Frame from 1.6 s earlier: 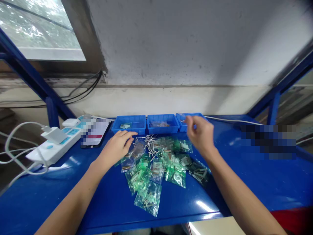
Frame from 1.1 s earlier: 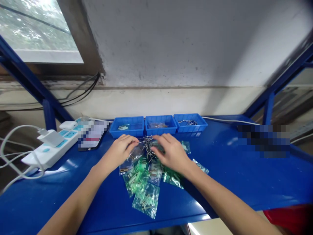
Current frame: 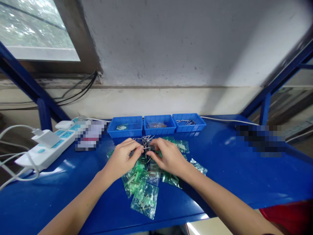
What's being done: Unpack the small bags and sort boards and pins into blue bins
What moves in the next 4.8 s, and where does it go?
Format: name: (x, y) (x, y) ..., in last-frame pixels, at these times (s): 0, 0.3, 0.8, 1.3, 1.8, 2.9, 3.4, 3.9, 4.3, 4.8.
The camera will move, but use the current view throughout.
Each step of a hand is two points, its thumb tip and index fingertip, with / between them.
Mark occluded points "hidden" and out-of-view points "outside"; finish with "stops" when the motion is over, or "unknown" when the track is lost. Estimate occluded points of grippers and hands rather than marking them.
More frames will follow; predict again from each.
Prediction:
small green plastic bag of parts: hidden hidden hidden (112, 158) (112, 158) (139, 150) (141, 141) (157, 114) (126, 126) (126, 126)
small clear bag with brownish boards: hidden hidden (137, 147) (152, 146) (149, 141) hidden hidden (134, 150) (136, 149) (138, 147)
silver metal pin: (146, 148) (152, 142) hidden hidden hidden hidden hidden hidden hidden hidden
left hand: (142, 147)/(141, 155) (140, 145)/(141, 151) (134, 149)/(134, 151) (149, 152)/(152, 154) (146, 150)/(150, 148) (131, 151)/(136, 152) (134, 144)/(135, 143) (137, 152)/(136, 146) (131, 152)/(129, 149) (141, 156)/(146, 158)
right hand: (149, 152)/(150, 146) (159, 142)/(158, 144) (167, 133)/(168, 128) (156, 145)/(153, 144) (151, 145)/(148, 149) (145, 141)/(141, 152) (153, 148)/(143, 144) (160, 119)/(158, 113) (143, 139)/(142, 134) (145, 144)/(145, 139)

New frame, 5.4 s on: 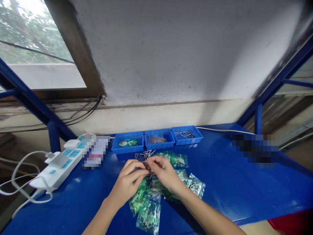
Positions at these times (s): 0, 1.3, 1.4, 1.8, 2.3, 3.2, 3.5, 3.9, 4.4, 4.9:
small clear bag with brownish boards: (146, 165) (145, 165) (145, 169) (148, 166) (138, 163) (138, 163) (138, 163) (138, 163) hidden hidden
left hand: (143, 174)/(150, 174) (140, 166)/(146, 167) (139, 166)/(143, 165) (147, 176)/(149, 176) (133, 160)/(131, 160) (148, 161)/(149, 159) (146, 165)/(148, 170) (133, 159)/(132, 159) (148, 164)/(146, 173) (145, 165)/(146, 171)
right hand: (148, 161)/(145, 166) (154, 168)/(151, 167) (153, 175)/(147, 176) (151, 165)/(148, 169) (178, 135)/(176, 133) (158, 162)/(156, 164) (157, 166)/(154, 166) (196, 135)/(203, 130) (154, 171)/(150, 170) (154, 170)/(151, 168)

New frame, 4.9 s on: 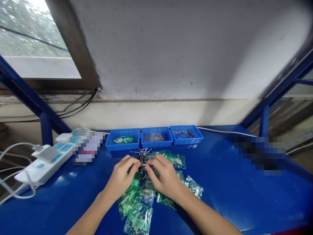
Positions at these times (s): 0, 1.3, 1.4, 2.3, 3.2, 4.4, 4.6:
silver metal pin: hidden (147, 162) (147, 162) (189, 138) hidden hidden hidden
left hand: (138, 163)/(139, 169) (142, 162)/(145, 159) (141, 162)/(143, 158) (140, 161)/(143, 163) (141, 162)/(143, 164) (140, 164)/(142, 169) (142, 164)/(145, 165)
right hand: (147, 169)/(145, 167) (153, 165)/(149, 165) (153, 165)/(150, 164) (187, 137)/(193, 130) (150, 167)/(149, 164) (149, 166)/(146, 166) (151, 164)/(150, 166)

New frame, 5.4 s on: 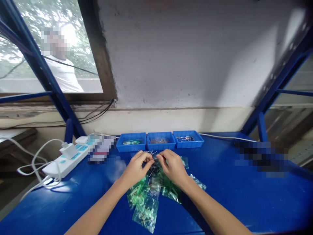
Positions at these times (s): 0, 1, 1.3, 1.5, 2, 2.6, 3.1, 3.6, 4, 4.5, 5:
silver metal pin: hidden hidden hidden hidden hidden (152, 158) (163, 149) hidden hidden hidden hidden
silver metal pin: hidden hidden hidden hidden hidden hidden hidden (149, 154) (153, 158) (154, 159) hidden
left hand: (152, 160)/(152, 161) (146, 163)/(149, 160) (147, 164)/(148, 166) (146, 164)/(146, 167) (143, 153)/(143, 159) (147, 157)/(147, 159) (149, 161)/(152, 164) (148, 156)/(147, 156) (150, 160)/(152, 158) (149, 160)/(149, 166) (145, 162)/(144, 166)

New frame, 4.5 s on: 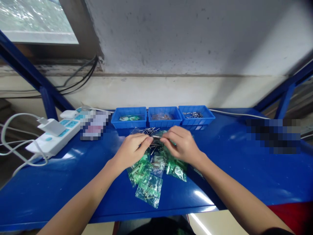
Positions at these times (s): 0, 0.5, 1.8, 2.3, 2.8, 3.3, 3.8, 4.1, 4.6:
silver metal pin: hidden hidden (156, 137) (198, 114) hidden hidden hidden hidden hidden
silver metal pin: hidden hidden hidden hidden (155, 135) (155, 137) (198, 106) hidden hidden
left hand: (151, 140)/(152, 146) (146, 141)/(145, 145) (149, 137)/(150, 141) (150, 148)/(152, 150) (150, 133)/(151, 134) (148, 135)/(150, 138) (151, 145)/(154, 143) (153, 144)/(154, 146) (151, 138)/(153, 141)
right hand: (165, 137)/(165, 139) (179, 123)/(179, 119) (159, 142)/(157, 138) (198, 112)/(203, 108) (162, 137)/(160, 138) (158, 141)/(158, 135) (199, 110)/(200, 111) (168, 132)/(168, 127) (159, 141)/(157, 141)

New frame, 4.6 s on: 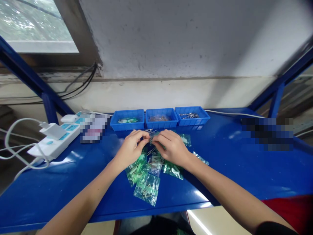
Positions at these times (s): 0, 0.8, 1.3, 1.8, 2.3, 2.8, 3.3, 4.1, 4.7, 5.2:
silver metal pin: (151, 140) (152, 137) (178, 113) hidden hidden hidden hidden hidden hidden hidden
silver metal pin: hidden hidden hidden hidden (150, 139) (151, 138) (151, 143) (182, 115) hidden hidden
left hand: (147, 139)/(149, 141) (148, 138)/(147, 140) (148, 143)/(143, 145) (140, 136)/(143, 138) (143, 137)/(147, 133) (143, 135)/(144, 140) (146, 137)/(143, 148) (142, 144)/(141, 144) (148, 140)/(150, 137) (148, 140)/(149, 139)
right hand: (155, 141)/(154, 142) (155, 141)/(156, 135) (182, 117)/(181, 117) (157, 139)/(155, 131) (156, 140)/(155, 140) (154, 142)/(154, 137) (153, 147)/(153, 143) (181, 120)/(182, 116) (154, 144)/(153, 142) (155, 141)/(156, 142)

